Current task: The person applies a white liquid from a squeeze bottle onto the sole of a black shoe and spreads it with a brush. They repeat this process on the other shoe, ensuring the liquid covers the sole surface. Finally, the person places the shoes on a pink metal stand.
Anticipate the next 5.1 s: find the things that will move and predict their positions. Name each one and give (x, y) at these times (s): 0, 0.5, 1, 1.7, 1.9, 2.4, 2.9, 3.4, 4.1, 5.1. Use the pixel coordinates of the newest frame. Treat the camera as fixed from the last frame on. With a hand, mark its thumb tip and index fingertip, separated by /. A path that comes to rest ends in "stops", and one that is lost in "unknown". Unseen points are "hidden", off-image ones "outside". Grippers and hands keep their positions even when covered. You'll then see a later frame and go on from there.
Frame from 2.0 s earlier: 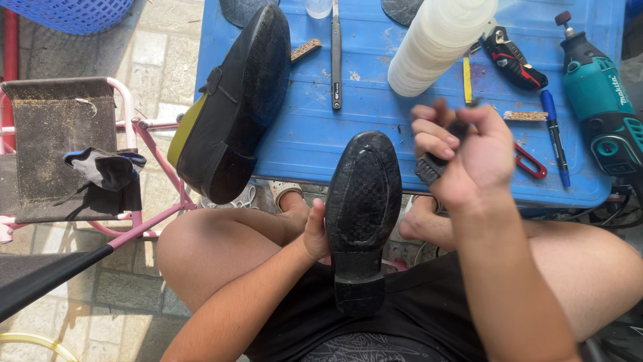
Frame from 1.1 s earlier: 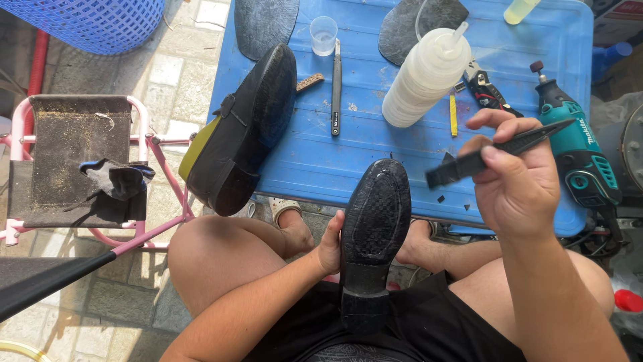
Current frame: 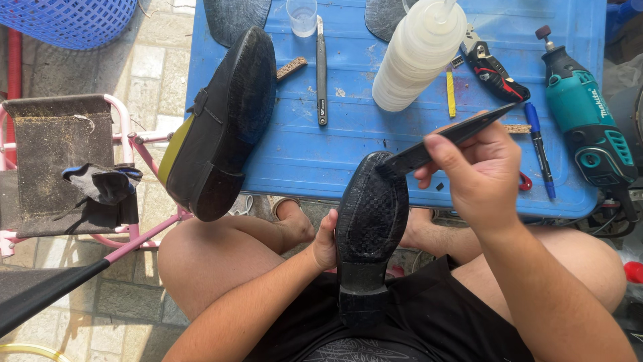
black loafer: (369, 237) (367, 238) (367, 238) (360, 238) (358, 232) (354, 225) (349, 211) (346, 214) (346, 214) (362, 259)
black flat brush: (444, 140) (473, 137) (480, 163) (472, 177) (445, 192) (468, 173) (457, 178) (424, 212) (422, 216) (461, 221)
left hand: (332, 207)/(388, 213) (327, 208)/(383, 212) (326, 206)/(385, 213) (318, 205)/(379, 207) (314, 203)/(373, 201) (305, 200)/(367, 192) (297, 187)/(363, 181) (291, 187)/(359, 182) (291, 188)/(360, 184) (324, 207)/(373, 223)
right hand: (446, 132)/(451, 132) (459, 138)/(468, 148) (467, 156)/(477, 168) (465, 174)/(476, 192) (441, 187)/(455, 200) (452, 173)/(464, 189) (449, 178)/(453, 191) (425, 206)/(435, 222) (414, 214)/(433, 227) (456, 243)/(440, 237)

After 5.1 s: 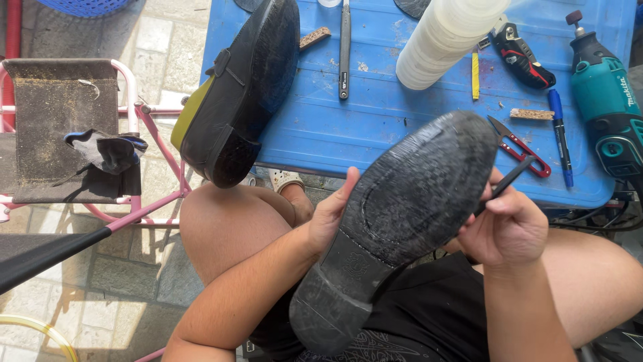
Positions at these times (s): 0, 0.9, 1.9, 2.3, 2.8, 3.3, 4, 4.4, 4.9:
black loafer: (392, 223) (415, 180) (361, 115) (396, 116) (392, 110) stops
black flat brush: (507, 181) (432, 237) (514, 206) (579, 138) (503, 114) (512, 106) (532, 101) (531, 98) (548, 91)
left hand: (352, 169)/(402, 190) (332, 226)/(350, 194) (296, 107)/(368, 90) (335, 90)/(398, 86) stops
right hand: (499, 205)/(482, 198) (489, 212)/(462, 211) (496, 200)/(503, 184) (599, 131)/(583, 127) (489, 111)/(493, 102) (496, 102)/(502, 96) (526, 101)/(533, 89) (518, 92)/(525, 83) (530, 84)/(536, 86)

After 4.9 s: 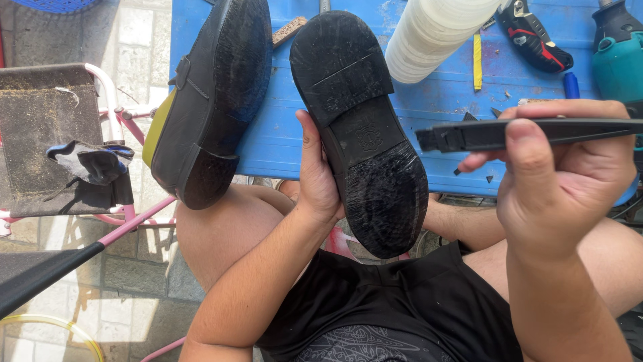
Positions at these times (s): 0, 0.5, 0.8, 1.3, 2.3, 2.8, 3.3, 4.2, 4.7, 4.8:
black loafer: (362, 134) (359, 133) (355, 135) (344, 135) (349, 128) (329, 143) (302, 148) (296, 151) (294, 157) (295, 157)
black flat brush: (537, 134) (507, 147) (512, 152) (543, 171) (538, 210) (567, 236) (523, 216) (521, 222) (502, 206) (514, 201)
left hand: (299, 113)/(368, 103) (294, 112)/(363, 100) (291, 115)/(359, 101) (281, 120)/(345, 104) (282, 123)/(343, 94) (258, 163)/(326, 109) (240, 181)/(290, 102) (231, 185)/(277, 112) (234, 194)/(280, 115) (235, 195)/(284, 118)
right hand: (515, 125)/(523, 124) (510, 138)/(510, 132) (516, 144)/(518, 135) (532, 168)/(537, 161) (546, 211)/(551, 210) (578, 230)/(584, 225) (544, 215)/(546, 213) (537, 221)/(534, 217) (524, 212)/(521, 206) (535, 209)/(535, 201)

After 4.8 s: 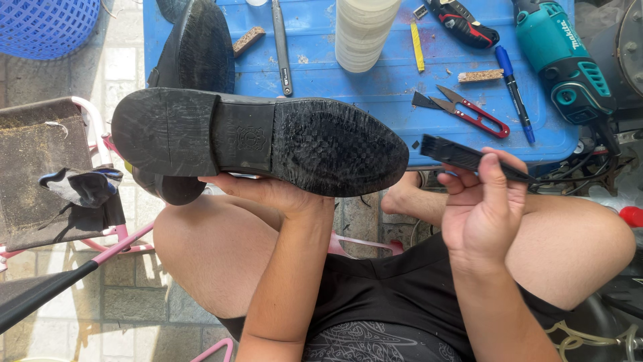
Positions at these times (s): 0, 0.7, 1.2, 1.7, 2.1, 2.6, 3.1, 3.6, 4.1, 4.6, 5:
black loafer: (259, 142) (292, 126) (302, 118) (325, 82) (351, 79) (360, 78) (353, 76) (350, 72) (347, 73) (343, 71) (340, 70)
black flat brush: (474, 160) (409, 192) (504, 92) (392, 57) (496, 74) (533, 78) (588, 84) hidden hidden hidden (501, 92)
white squeeze bottle: (365, 29) (365, 29) (365, 29) outside outside (475, 34) (440, 16) (474, 115) (463, 11) (467, 57) (472, 10)
left hand: (207, 182)/(244, 106) (243, 168)/(280, 118) (241, 119)/(274, 80) (265, 72)/(293, 51) (296, 69)/(321, 61) (311, 65)/(333, 58) (304, 60)/(332, 53) (300, 58)/(331, 52) (300, 61)/(339, 57) (295, 58)/(337, 52) (296, 62)/(342, 55)
right hand: (494, 164)/(493, 157) (396, 197)/(419, 186) (504, 87)/(499, 77) (423, 17)/(354, 35) outside (534, 83)/(498, 35) (504, 72)/(488, 21) (516, 163)/(551, 60) (527, 80)/(521, 3) (570, 77)/(529, 30) (579, 18)/(501, 30)

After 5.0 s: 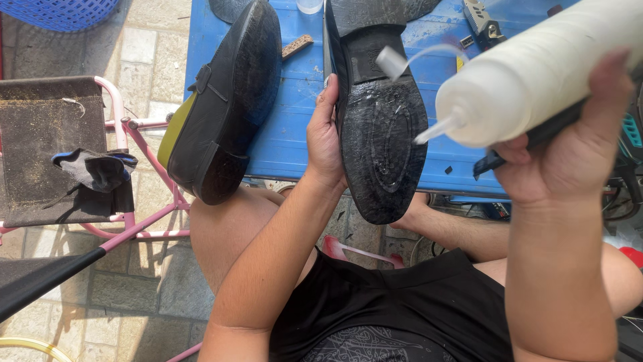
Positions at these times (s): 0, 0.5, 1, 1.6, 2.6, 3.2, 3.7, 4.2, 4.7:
black loafer: (377, 93) (365, 97) (352, 102) (350, 102) (366, 91) (361, 92) (359, 92) (371, 100) (370, 99)
black flat brush: (532, 137) (444, 113) (442, 111) (456, 111) (418, 193) (463, 164) (475, 218) (418, 168) (499, 149)
white squeeze bottle: (543, 70) (456, 42) (468, 30) (454, 39) stops
left hand: (334, 79)/(381, 79) (321, 77)/(359, 71) (309, 80)/(341, 72) (306, 81)/(343, 73) (313, 73)/(350, 62) (311, 72)/(347, 67) (310, 74)/(350, 66) (322, 82)/(333, 64) (322, 83)/(332, 60)
right hand: (618, 83)/(540, 80) (487, 40)/(430, 48) (483, 37)/(425, 51) (519, 56)/(431, 73) (404, 203)/(418, 178) (426, 159)/(439, 135) (441, 219)/(444, 189) (418, 156)/(419, 148) (463, 136)/(486, 123)

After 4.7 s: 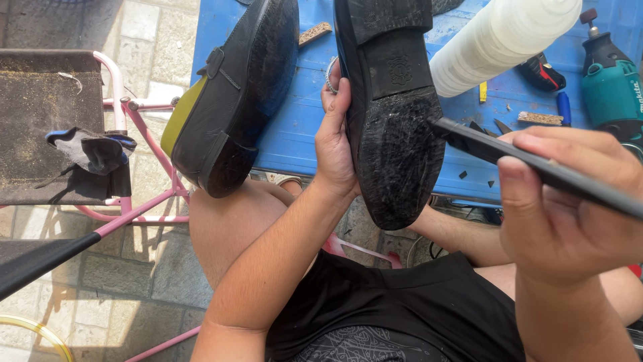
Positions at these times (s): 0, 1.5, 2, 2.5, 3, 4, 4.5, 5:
black loafer: (392, 101) (379, 98) (372, 96) (368, 89) (377, 91) (390, 96) (400, 99) (402, 100)
black flat brush: (537, 167) (514, 160) (513, 210) (463, 216) (488, 271) (533, 234) (525, 168) (555, 168)
left hand: (343, 80)/(354, 56) (331, 87)/(352, 67) (325, 93)/(331, 61) (320, 92)/(319, 65) (324, 89)/(335, 61) (333, 80)/(382, 69) (351, 82)/(358, 60) (350, 82)/(373, 63)
right hand: (498, 149)/(526, 138) (507, 156)/(517, 153) (481, 189)/(509, 185) (459, 205)/(482, 196) (471, 260)/(497, 246) (511, 228)/(525, 210) (479, 175)/(501, 156) (510, 179)/(541, 159)

